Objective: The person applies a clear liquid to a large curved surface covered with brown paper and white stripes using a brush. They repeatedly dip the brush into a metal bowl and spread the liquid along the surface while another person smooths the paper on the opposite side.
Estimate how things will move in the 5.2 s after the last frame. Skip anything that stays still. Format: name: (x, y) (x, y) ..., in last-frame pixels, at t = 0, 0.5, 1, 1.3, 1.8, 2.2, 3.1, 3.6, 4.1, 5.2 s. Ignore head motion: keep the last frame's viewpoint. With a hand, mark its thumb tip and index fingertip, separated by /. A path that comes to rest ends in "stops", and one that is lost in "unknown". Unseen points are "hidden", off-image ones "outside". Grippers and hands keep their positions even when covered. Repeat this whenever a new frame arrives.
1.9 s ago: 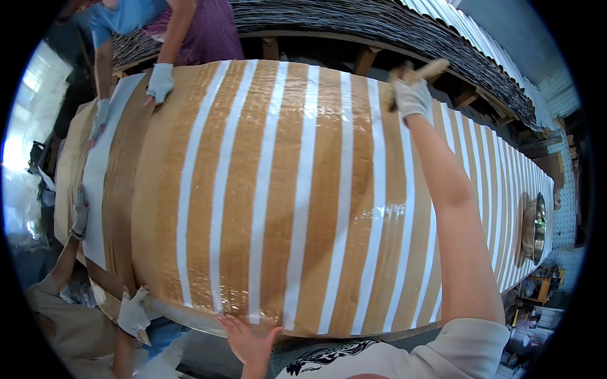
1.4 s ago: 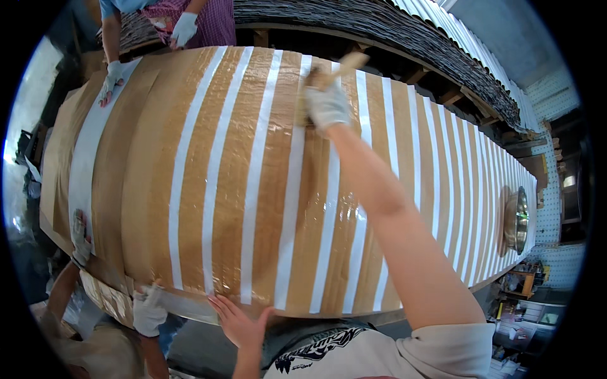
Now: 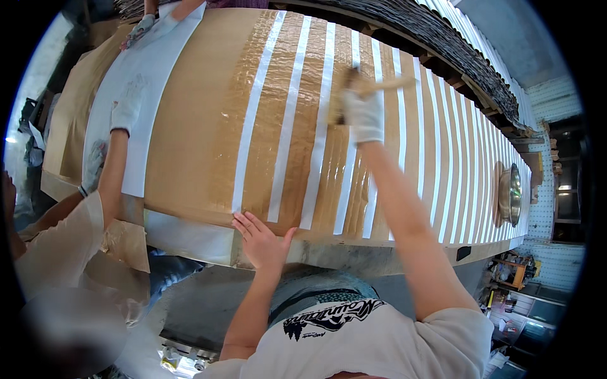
wide wooden-handled brush: (357, 92) (399, 156) (245, 135) (367, 182) (241, 166) (370, 202) (428, 191) (434, 251) (449, 314) (525, 216)
left hand: (291, 229)/(245, 214) (277, 234)/(245, 215) (219, 223)/(206, 204) (215, 228)/(207, 205) (217, 230)/(212, 208) (216, 231)/(212, 209) (308, 246)/(321, 229) (330, 244)/(333, 229) (427, 287)/(429, 290) (475, 258)/(468, 266)
right hand: (348, 93)/(354, 94) (391, 151)/(399, 148) (246, 149)/(264, 136) (357, 184)/(369, 180) (243, 179)/(256, 171) (363, 204)/(377, 197) (417, 198)/(426, 193) (431, 259)/(429, 255) (450, 318)/(448, 314) (526, 219)/(524, 216)

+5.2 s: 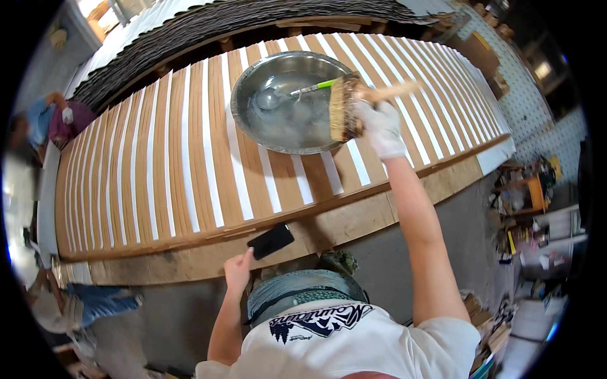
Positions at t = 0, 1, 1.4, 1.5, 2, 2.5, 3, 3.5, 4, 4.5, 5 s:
wide wooden-handled brush: (354, 102) (331, 92) (292, 91) (255, 96) (100, 190) (89, 200) (97, 138) (86, 165) (83, 211) (92, 215) (102, 226)
left hand: (252, 252)/(247, 269) (287, 369)/(294, 367) outside outside/(225, 375) (134, 327)/(129, 322) (101, 268)/(94, 254) (108, 282)/(106, 267) (108, 280)/(104, 263) (96, 267)/(89, 254) (97, 267)/(91, 255) (105, 268)/(100, 253)
right hand: (357, 106)/(361, 104) (337, 78)/(336, 83) (298, 83)/(295, 90) (261, 80)/(257, 88) (96, 186)/(102, 187) (91, 202)/(93, 195) (100, 139)/(100, 130) (89, 166)/(86, 162) (86, 218)/(84, 213) (95, 220)/(93, 215) (105, 228)/(102, 221)

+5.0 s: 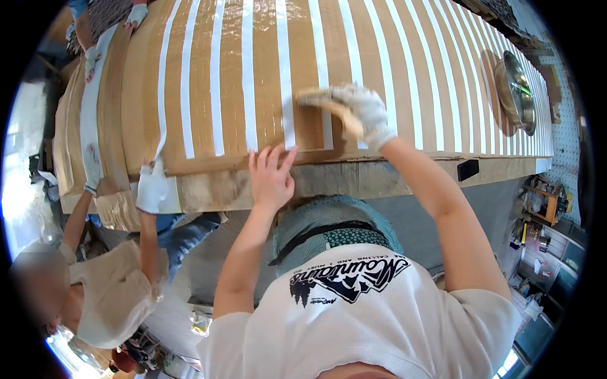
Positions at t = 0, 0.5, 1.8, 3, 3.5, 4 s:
wide wooden-handled brush: (326, 102) (319, 9) (354, 83) outside outside outside
left hand: (286, 176)/(295, 149) (290, 189)/(300, 161) (282, 177)/(300, 147) (290, 196)/(301, 167) (290, 177)/(301, 159) (296, 191)/(304, 175)
right hand: (339, 108)/(331, 95) (328, 15)/(336, 6) (364, 99)/(366, 93) outside outside outside

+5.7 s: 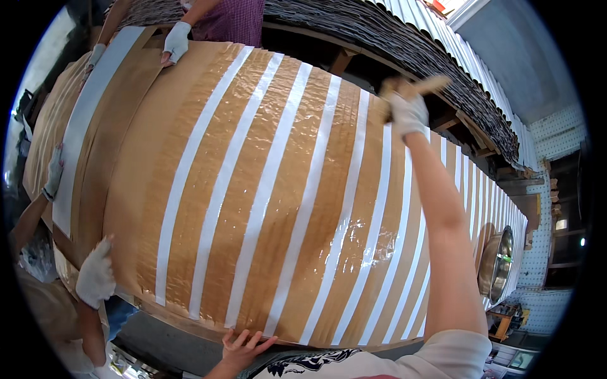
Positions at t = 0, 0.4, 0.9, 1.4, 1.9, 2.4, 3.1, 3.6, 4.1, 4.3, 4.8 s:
wide wooden-handled brush: (398, 95) (302, 99) (446, 220) (238, 151) (169, 166) (260, 202) (432, 282) (440, 291) (246, 265) (193, 246) (383, 304)
left hand: (261, 343)/(273, 337) (258, 342)/(274, 338) (258, 341)/(279, 333) (148, 294)/(133, 275) (143, 285)/(132, 267) (138, 282)/(130, 263) (226, 353)/(213, 341) (244, 365)/(238, 353) (173, 313)/(160, 297) (171, 306)/(162, 288) (171, 306)/(161, 286)
right hand: (393, 91)/(398, 94) (295, 106)/(309, 103) (448, 208)/(452, 204) (225, 155)/(261, 127) (159, 165)/(190, 143) (253, 208)/(286, 190) (430, 282)/(445, 274) (442, 288)/(454, 277) (242, 266)/(255, 246) (195, 252)/(214, 229) (377, 302)/(401, 292)

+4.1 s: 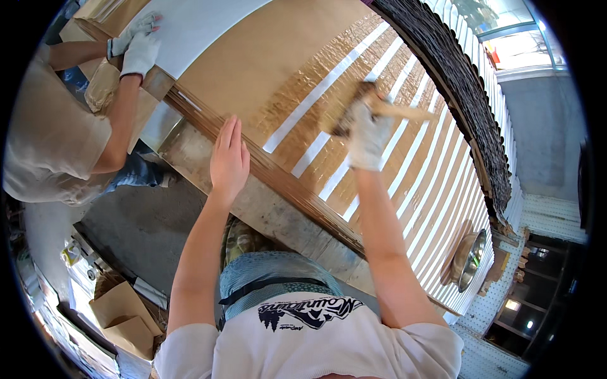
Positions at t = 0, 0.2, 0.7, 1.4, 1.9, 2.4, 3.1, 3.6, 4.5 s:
wide wooden-handled brush: (362, 107) (314, 88) (406, 207) (365, 184) (420, 227) (349, 224) (391, 206) (431, 126) (447, 98)
left hand: (239, 146)/(238, 124) (232, 144)/(237, 123) (229, 146)/(236, 121) (216, 141)/(228, 117) (259, 174)/(269, 155) (278, 194)/(290, 175) (312, 226)/(340, 217) (299, 237)/(324, 228) (297, 240)/(318, 233)
right hand: (365, 104)/(374, 98) (319, 90)/(338, 84) (404, 201)/(419, 203) (359, 188)/(372, 182) (411, 228)/(423, 224) (354, 228)/(354, 216) (393, 214)/(402, 206) (431, 134)/(440, 131) (447, 105)/(451, 105)

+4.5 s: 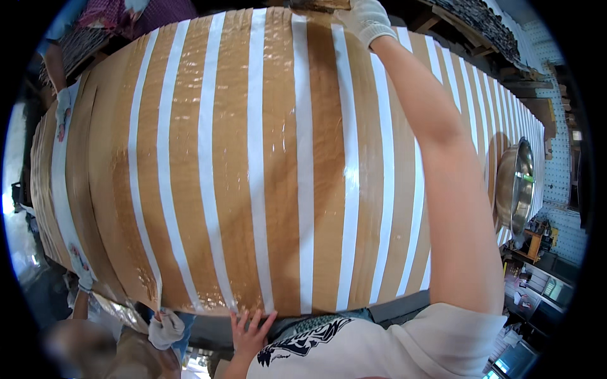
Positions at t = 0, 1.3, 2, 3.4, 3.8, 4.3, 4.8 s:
wide wooden-handled brush: (321, 4) (361, 280) (243, 285) (214, 20) (266, 34) (281, 32) (204, 98)
left hand: (263, 329)/(276, 317) (253, 321)/(271, 307) (242, 302)/(213, 296) (251, 314)/(221, 308) (249, 317)/(223, 309) (249, 315)/(216, 306) (254, 324)/(230, 315)
right hand: (332, 13)/(338, 5) (367, 287)/(361, 279) (248, 303)/(277, 290) (196, 24)/(217, 18) (257, 34)/(274, 38) (283, 27)/(302, 28) (218, 92)/(239, 87)

